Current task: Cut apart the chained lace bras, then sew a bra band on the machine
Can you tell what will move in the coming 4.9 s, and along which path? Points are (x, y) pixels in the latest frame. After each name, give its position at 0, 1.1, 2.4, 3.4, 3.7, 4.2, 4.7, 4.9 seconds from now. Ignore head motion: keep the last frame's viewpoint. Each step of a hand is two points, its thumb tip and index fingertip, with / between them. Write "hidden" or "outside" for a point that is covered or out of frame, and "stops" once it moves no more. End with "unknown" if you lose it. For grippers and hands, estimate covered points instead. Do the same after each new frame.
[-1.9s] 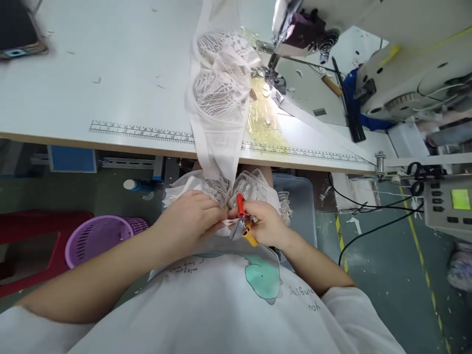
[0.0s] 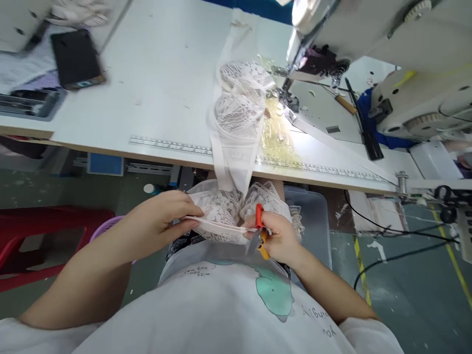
scissors with red and yellow handles: (260, 234) (264, 259) (248, 236) (298, 219) (284, 215) (269, 207) (277, 223) (274, 223)
white lace bra: (220, 220) (207, 228) (236, 230) (228, 229) (213, 225) (210, 215) stops
left hand: (197, 219)/(203, 221) (179, 216)/(179, 222) (236, 228)/(234, 236) (220, 217)/(213, 220) (220, 202)/(211, 206) (218, 199)/(212, 203) (208, 206)/(204, 210) (211, 200)/(208, 203)
right hand: (247, 235)/(246, 234) (248, 244)/(247, 250) (244, 237)/(256, 238) (279, 223)/(283, 221) (267, 217)/(271, 213) (256, 209)/(261, 205) (262, 223)/(267, 220) (262, 222)/(265, 220)

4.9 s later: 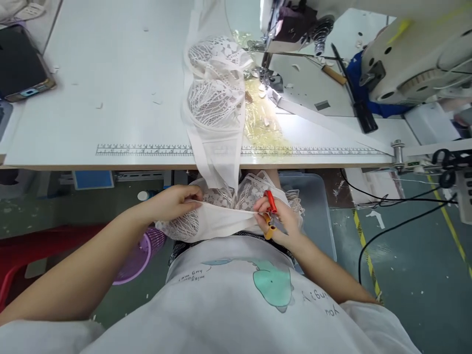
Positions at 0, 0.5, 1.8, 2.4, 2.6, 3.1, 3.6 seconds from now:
scissors with red and yellow handles: (270, 216) (271, 211) (256, 213) (254, 215) (256, 216) (270, 213) (310, 229)
white lace bra: (199, 222) (233, 221) (232, 221) (229, 223) (229, 224) (231, 222) (233, 218)
left hand: (202, 202)/(199, 206) (256, 211)/(249, 223) (233, 202)/(236, 204) (232, 200)/(234, 202) (233, 201)/(235, 205) (232, 198)/(233, 203) (205, 219)/(216, 196)
right hand: (257, 217)/(261, 215) (257, 215)/(259, 209) (246, 239)/(259, 220) (242, 240)/(261, 227) (244, 235)/(267, 227) (254, 226)/(268, 220) (275, 241)/(281, 234)

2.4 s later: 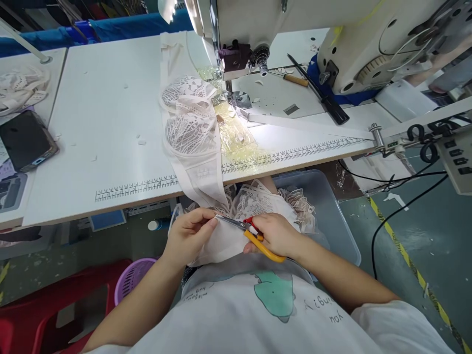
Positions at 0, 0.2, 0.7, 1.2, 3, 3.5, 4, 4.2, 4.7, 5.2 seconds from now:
scissors with red and yellow handles: (248, 228) (249, 228) (257, 224) (288, 237) (298, 237) (233, 232) (202, 269) (212, 229) (186, 210) (181, 204)
white lace bra: (214, 244) (214, 244) (215, 241) (218, 235) (194, 122) stops
white lace bra: hidden hidden hidden hidden (211, 237) (186, 243) (173, 281) (175, 287) (199, 254) (204, 248)
left hand: (217, 220)/(220, 221) (218, 221)/(221, 224) (217, 218)/(220, 222) (202, 241)/(207, 217) unknown
right hand: (238, 256)/(257, 239) (239, 251)/(262, 238) (240, 242)/(257, 232) (254, 256)/(263, 246) (269, 251)/(277, 240) (241, 242)/(239, 237) (219, 262)/(220, 263) (226, 234)/(227, 233) (202, 224)/(213, 214) (199, 219)/(213, 209)

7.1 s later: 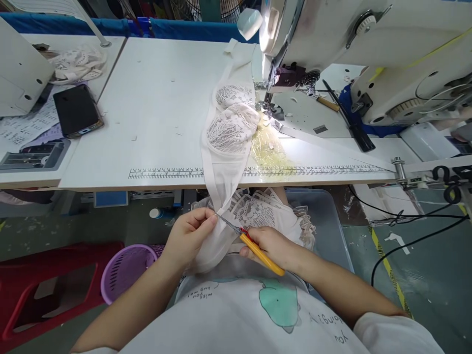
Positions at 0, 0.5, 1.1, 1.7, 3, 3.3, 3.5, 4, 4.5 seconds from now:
scissors with red and yellow handles: (243, 235) (264, 229) (301, 210) (257, 229) (307, 209) (314, 208) (307, 203) (283, 227) (283, 229)
white lace bra: (215, 246) (240, 250) (245, 234) (232, 244) (277, 247) (273, 244) (270, 243) (256, 241) (254, 241)
left hand: (217, 218)/(212, 230) (240, 240)/(243, 229) (227, 225)/(224, 231) (219, 229)/(226, 229) (278, 223)/(287, 188) (280, 224)/(278, 229) (277, 220)/(272, 234) (266, 214)/(255, 223) (263, 215)/(253, 222)
right hand: (233, 257)/(254, 251) (251, 244)/(273, 242) (294, 218)/(301, 223) (258, 241)/(262, 236) (278, 229)/(284, 217) (282, 224)/(293, 216) (286, 229)/(289, 211) (289, 257)/(290, 242) (276, 241)/(293, 241)

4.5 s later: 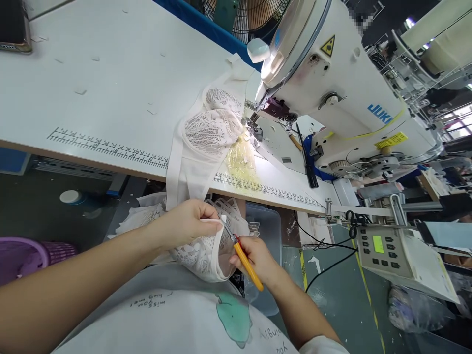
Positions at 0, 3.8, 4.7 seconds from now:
scissors with red and yellow handles: (237, 244) (202, 223) (197, 201)
white lace bra: (205, 254) (226, 132) (226, 132)
white lace bra: hidden (136, 272) (194, 250)
left hand: (223, 226)/(210, 232) (130, 252)/(99, 269) (194, 232)/(188, 233)
right hand: (227, 256)/(243, 257) (205, 235)/(217, 235) (208, 218)/(220, 215)

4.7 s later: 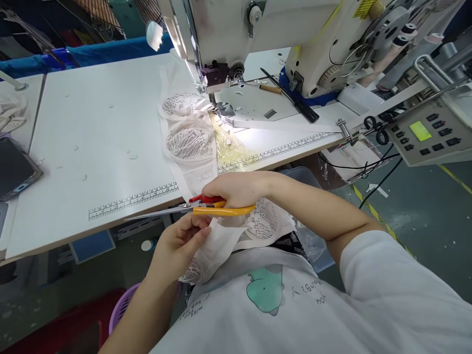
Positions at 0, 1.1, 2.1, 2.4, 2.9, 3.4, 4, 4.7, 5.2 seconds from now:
scissors with red and yellow handles: (196, 206) (224, 191) (231, 230) (231, 231) (235, 229) (249, 213) (270, 200) (238, 223) (249, 213)
white lace bra: (218, 242) (214, 243) (208, 251) (207, 252) (211, 251) (219, 241) (230, 233) (224, 244) (218, 239)
left hand: (211, 229)/(207, 232) (205, 219)/(204, 227) (204, 224)/(200, 232) (202, 225)/(197, 234) (209, 226)/(205, 232) (211, 231)/(211, 229) (206, 235)/(211, 234) (219, 235)/(224, 237) (182, 242)/(194, 238)
right hand: (216, 213)/(222, 205) (218, 224)/(231, 204) (233, 255)/(249, 241) (228, 258)/(249, 241) (234, 260)/(253, 238) (234, 229)/(240, 213) (260, 211)/(262, 206) (241, 232)/(248, 227) (248, 224)/(258, 217)

